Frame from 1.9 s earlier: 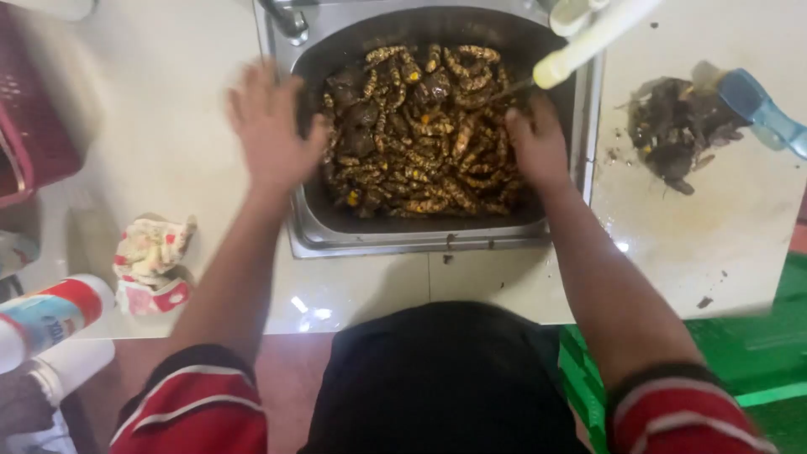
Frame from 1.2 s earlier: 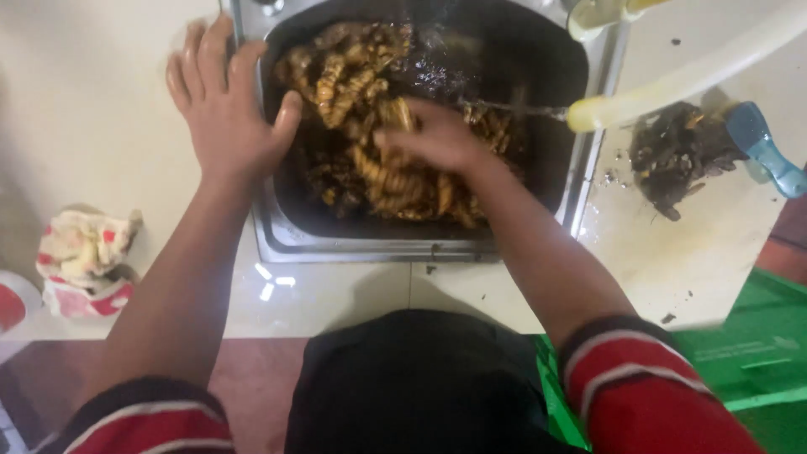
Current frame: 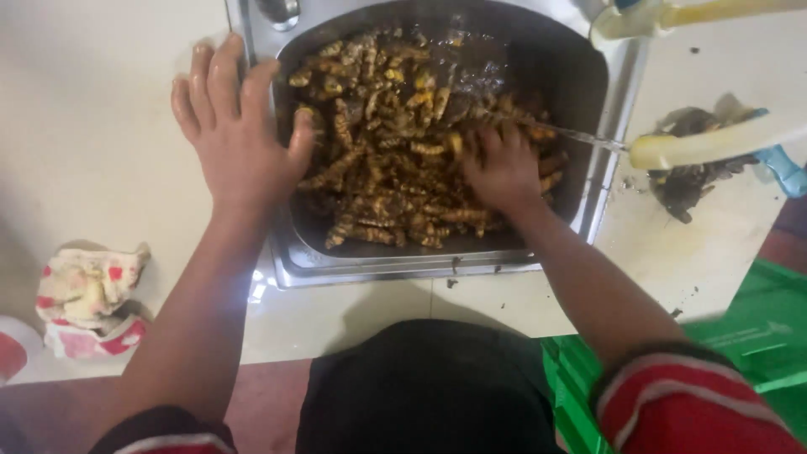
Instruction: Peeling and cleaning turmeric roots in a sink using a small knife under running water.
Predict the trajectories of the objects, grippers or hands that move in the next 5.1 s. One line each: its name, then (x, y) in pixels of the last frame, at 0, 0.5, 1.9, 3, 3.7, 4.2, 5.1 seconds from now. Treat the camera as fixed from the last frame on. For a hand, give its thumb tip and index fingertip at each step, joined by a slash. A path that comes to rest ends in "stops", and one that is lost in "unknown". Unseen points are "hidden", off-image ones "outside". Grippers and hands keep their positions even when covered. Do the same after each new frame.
pile of turmeric roots: (406, 145) (411, 158) (397, 149) (398, 148) (388, 141) (386, 179) (452, 231)
left hand: (302, 118)/(274, 67) (305, 122)/(277, 72) (315, 123)/(279, 67) (315, 131)/(279, 71) (319, 127)/(283, 71) (313, 130)/(283, 77) (517, 118)/(504, 124)
right hand: (465, 150)/(479, 120) (390, 143)/(388, 136) (483, 88)/(491, 76) (424, 108)/(422, 107) (483, 44)/(468, 43) (441, 157)/(456, 129) (507, 151)/(480, 147)

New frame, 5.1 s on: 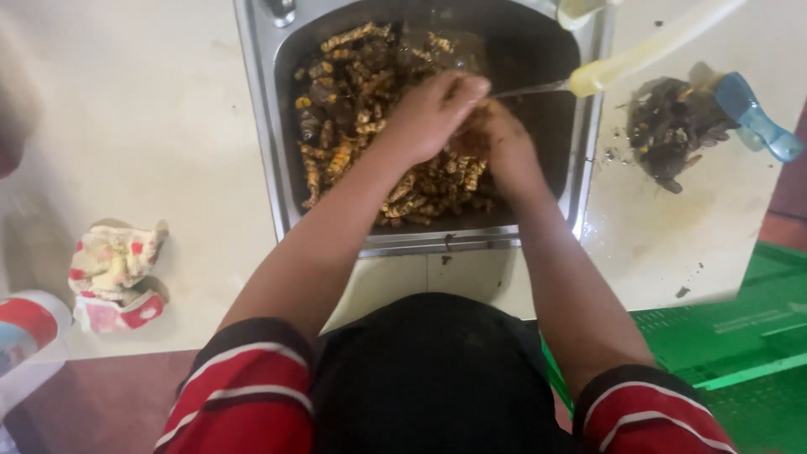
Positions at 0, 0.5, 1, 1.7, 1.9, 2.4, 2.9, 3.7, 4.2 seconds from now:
muddy turmeric root: (472, 126) (514, 57) (506, 81) (495, 111) (499, 107) hidden hidden hidden hidden
left hand: (481, 84)/(475, 96) (550, 50)/(524, 70) (528, 93)/(512, 108) (492, 116)/(486, 111) (484, 120)/(487, 93) (540, 78)/(529, 100) (501, 109)/(500, 114) (383, 71)/(368, 45) (482, 68)/(496, 67)
right hand: (477, 117)/(453, 118) (531, 86)/(502, 99) (513, 108)/(490, 129) (504, 110)/(490, 103) (521, 99)/(503, 87) (557, 86)/(541, 97) (533, 59)/(508, 90) (493, 103)/(476, 91) (515, 88)/(497, 90)

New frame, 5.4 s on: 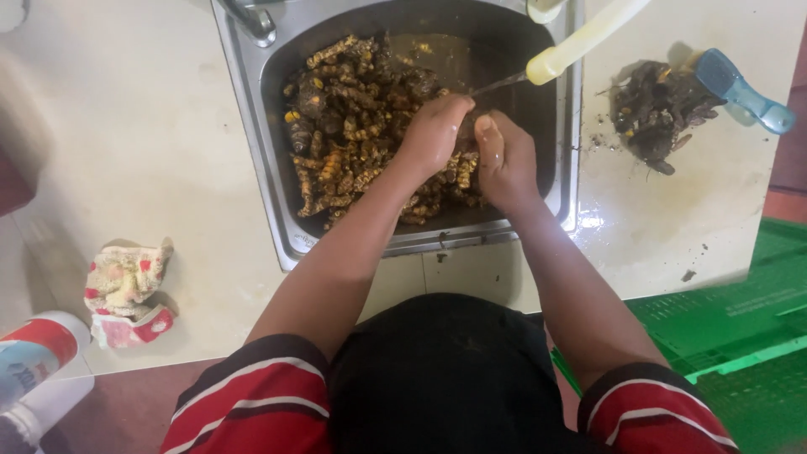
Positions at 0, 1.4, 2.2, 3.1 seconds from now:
dark knobby turmeric root: (468, 129) (480, 139) hidden (471, 80)
left hand: (465, 106)/(473, 101) (493, 113)/(487, 114) (516, 48)/(514, 84) (405, 94)/(405, 81)
right hand: (486, 119)/(483, 153) (495, 127)/(475, 157) (524, 99)/(507, 89) (488, 27)/(459, 46)

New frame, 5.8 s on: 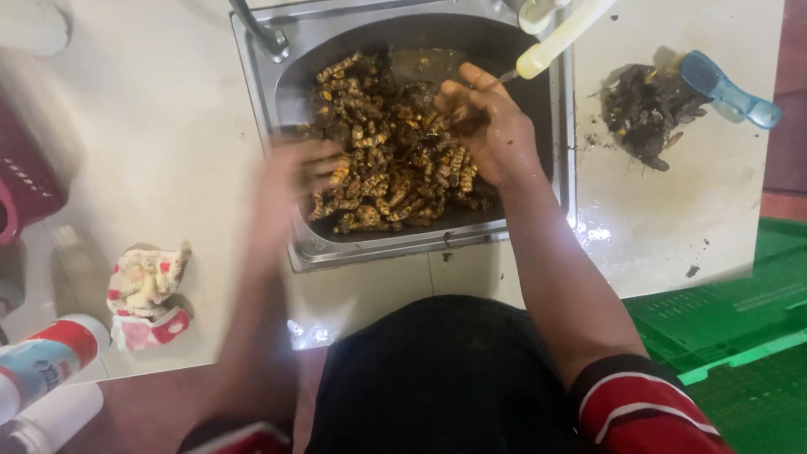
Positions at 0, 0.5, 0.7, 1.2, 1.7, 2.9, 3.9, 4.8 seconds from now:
small knife: hidden (492, 73) (496, 87) (576, 75) (495, 120) (485, 128) (495, 125) (500, 131)
dark knobby turmeric root: (467, 119) (492, 121) (502, 122) (510, 89) (503, 97) (486, 111) (491, 104) (482, 120)
left hand: (300, 144)/(318, 142) (509, 113)/(495, 106) (515, 127)/(509, 117) (509, 34)/(527, 62) (497, 50)/(503, 87) (467, 76)/(487, 98) (480, 71)/(492, 97) (476, 81)/(487, 101)
right hand: (474, 93)/(461, 69) (492, 91)/(489, 91) (511, 90)/(504, 88) (576, 105)/(556, 83) (510, 149)/(523, 100) (497, 159)/(502, 117) (508, 156)/(519, 111) (507, 156)/(504, 115)

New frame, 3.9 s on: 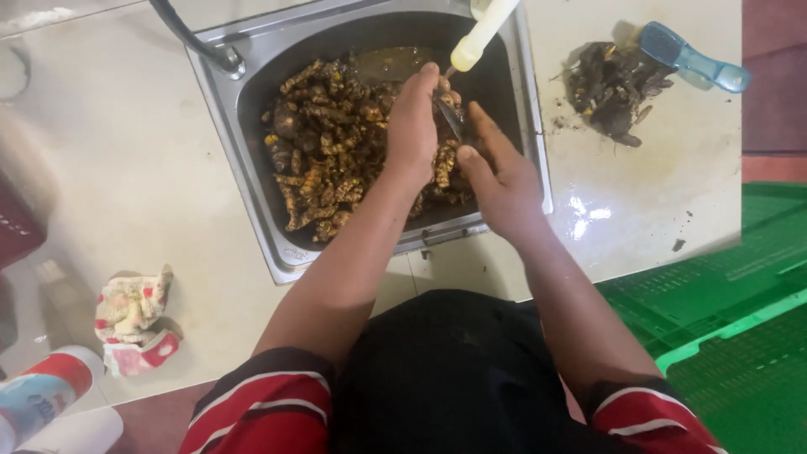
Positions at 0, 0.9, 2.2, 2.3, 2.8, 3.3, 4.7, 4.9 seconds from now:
small knife: (451, 121) (455, 127) (438, 113) (437, 112) (441, 118) (427, 130) stops
dark knobby turmeric root: (446, 101) (441, 117) (446, 111) (445, 113) (442, 121) (435, 120) (436, 114) (434, 111)
left hand: (430, 68)/(447, 93) (430, 79)/(444, 98) (440, 83)/(445, 99) (431, 85)/(442, 99) (429, 98)/(443, 104) (413, 78)/(435, 97) (415, 64)/(443, 100) (422, 67)/(446, 103)
right hand: (466, 151)/(475, 105) (464, 152)/(459, 110) (455, 143)/(456, 97) (452, 140)/(452, 99) (454, 139)/(451, 100) (440, 156)/(446, 106) (452, 146)/(462, 93) (443, 146)/(452, 97)

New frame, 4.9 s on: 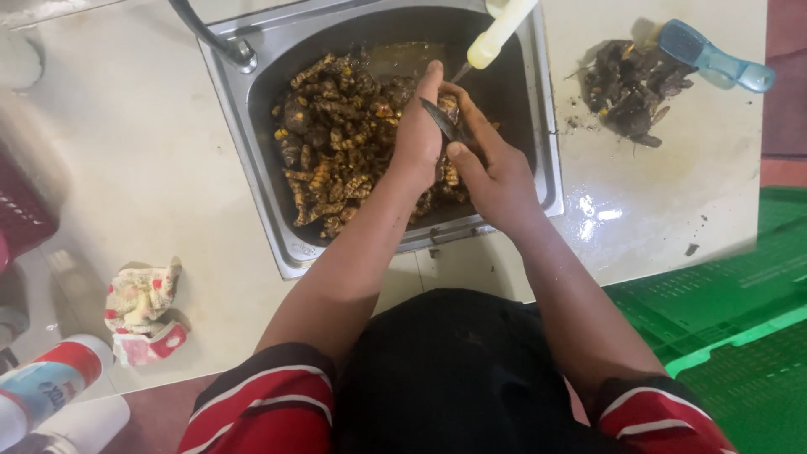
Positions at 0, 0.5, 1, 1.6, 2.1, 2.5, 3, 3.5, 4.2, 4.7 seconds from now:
small knife: (443, 122) (457, 111) (444, 126) (627, 95) (447, 115) (445, 116) hidden hidden (445, 129) hidden
dark knobby turmeric root: (446, 107) (451, 119) (449, 117) (445, 93) (455, 115) (454, 117) (455, 126) (447, 116) (446, 116) (439, 108)
left hand: (435, 63)/(458, 100) (437, 89)/(449, 109) (438, 91)/(455, 108) (428, 64)/(461, 71) (452, 80)/(469, 98) (450, 88)/(463, 98) (462, 102)/(469, 99) (451, 68)/(464, 108) (449, 82)/(458, 106) (439, 78)/(444, 78)
right hand: (455, 143)/(465, 94) (465, 136)/(464, 98) (455, 150)/(461, 108) (626, 115)/(651, 73) (467, 145)/(475, 91) (463, 146)/(461, 96) (513, 144)/(502, 104) (551, 136)/(569, 80) (460, 162)/(464, 121) (611, 110)/(635, 61)

